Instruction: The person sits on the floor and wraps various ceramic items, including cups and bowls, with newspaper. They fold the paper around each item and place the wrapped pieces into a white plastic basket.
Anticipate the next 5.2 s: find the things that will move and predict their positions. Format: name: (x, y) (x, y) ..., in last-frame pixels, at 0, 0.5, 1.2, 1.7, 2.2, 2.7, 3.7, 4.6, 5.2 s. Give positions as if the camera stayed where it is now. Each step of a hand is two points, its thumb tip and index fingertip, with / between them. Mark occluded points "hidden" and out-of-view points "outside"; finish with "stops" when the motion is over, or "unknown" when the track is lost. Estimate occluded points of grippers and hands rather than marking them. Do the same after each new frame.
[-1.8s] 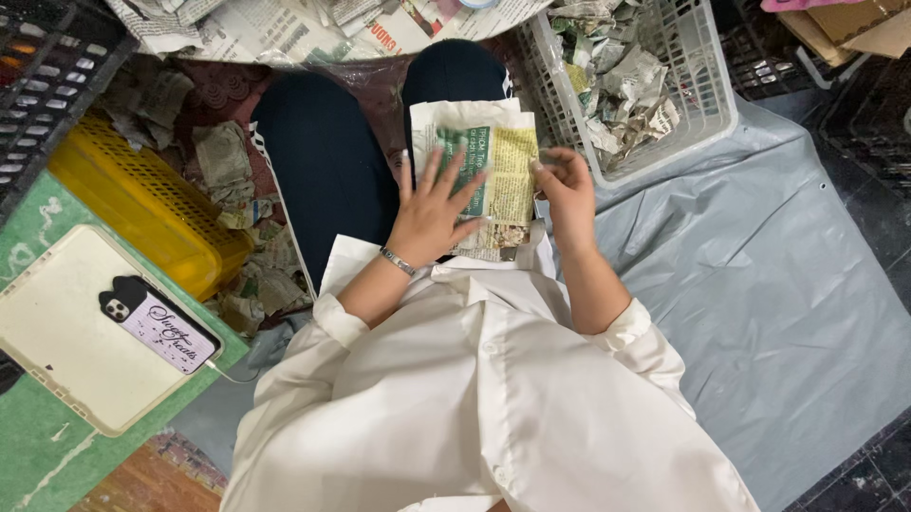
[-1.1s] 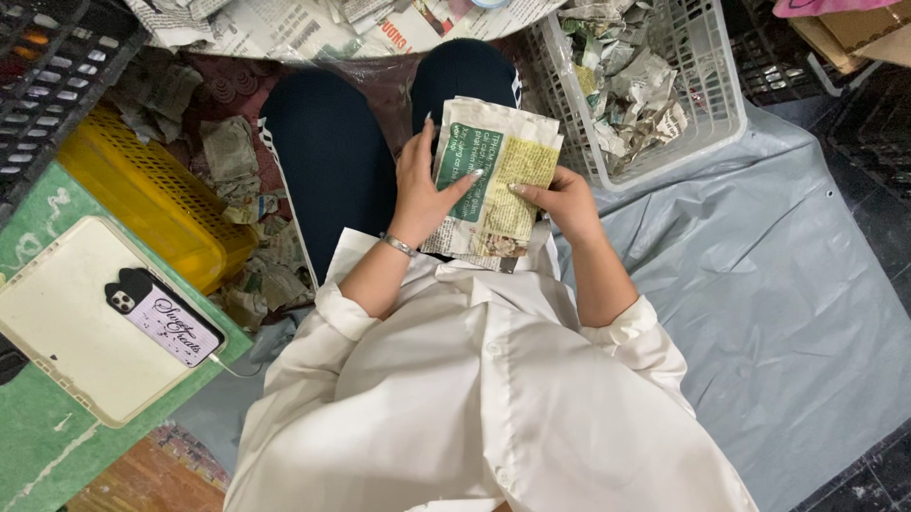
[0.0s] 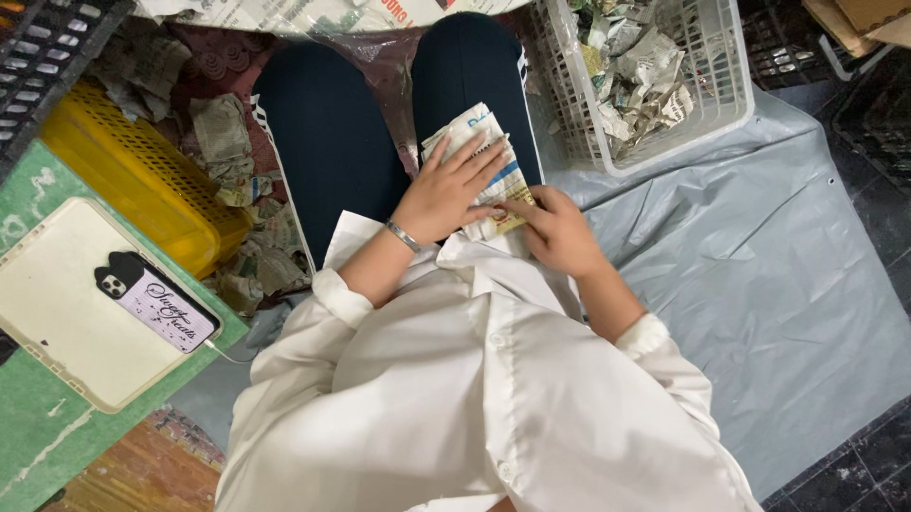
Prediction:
folded newspaper with green and yellow print: (481, 171) (481, 178) (468, 160) (434, 1) outside hidden hidden hidden hidden
left hand: (495, 215)/(504, 153) (482, 225)/(481, 144) (469, 202)/(456, 137) (403, 6)/outside outside outside outside outside outside
right hand: (530, 229)/(509, 202) (529, 200)/(507, 190) (487, 168)/(507, 168) outside outside outside outside outside outside

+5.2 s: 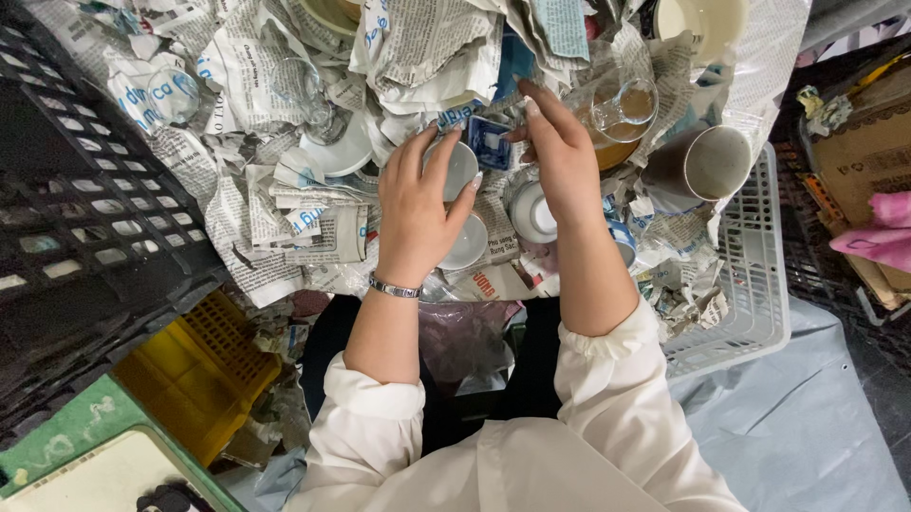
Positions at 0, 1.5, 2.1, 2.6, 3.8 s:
folded grey newspaper sheet: hidden (651, 84) (552, 112) (484, 143) (493, 151)
newspaper scrap with light blue stripe: hidden (322, 106) (199, 167) (113, 116) hidden
left hand: (472, 183)/(454, 131) (483, 186)/(441, 134) (324, 163)/(190, 152) (216, 196)/(141, 176) (474, 177)/(468, 140)
right hand: (534, 113)/(523, 88) (784, 193)/(789, 130) (673, 132)/(648, 110) (514, 166)/(536, 115) (563, 170)/(551, 141)

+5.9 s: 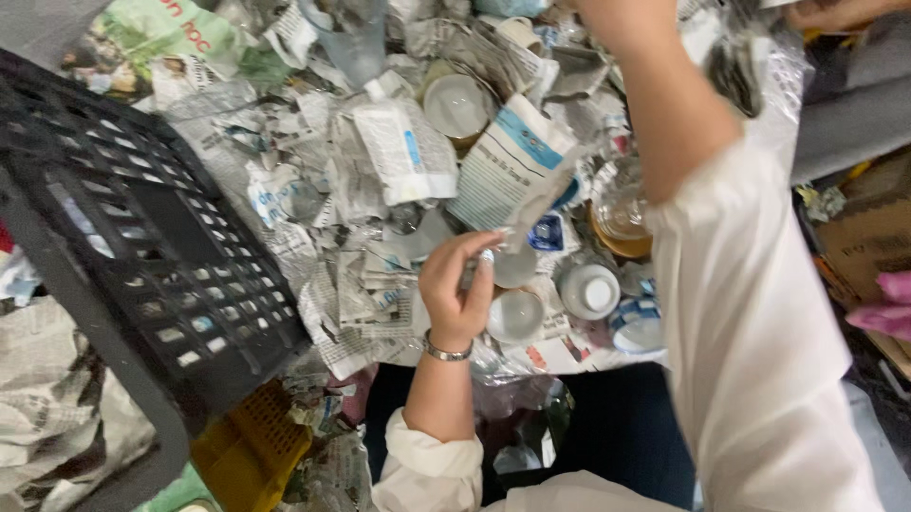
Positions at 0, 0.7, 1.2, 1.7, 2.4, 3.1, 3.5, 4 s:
crumpled newspaper wrapping: hidden hidden (523, 280) (553, 279) (495, 276) (510, 277) (513, 315) (501, 312)
small grey-green ceramic dish: hidden hidden hidden hidden hidden (526, 285) (536, 301) (574, 293)
left hand: (490, 253)/(495, 235) (476, 238)/(481, 216) (525, 312)/(494, 194) (521, 293)/(528, 232) (486, 281)/(483, 256) (498, 299)/(472, 251) (499, 278)/(507, 243) (495, 276)/(499, 261)

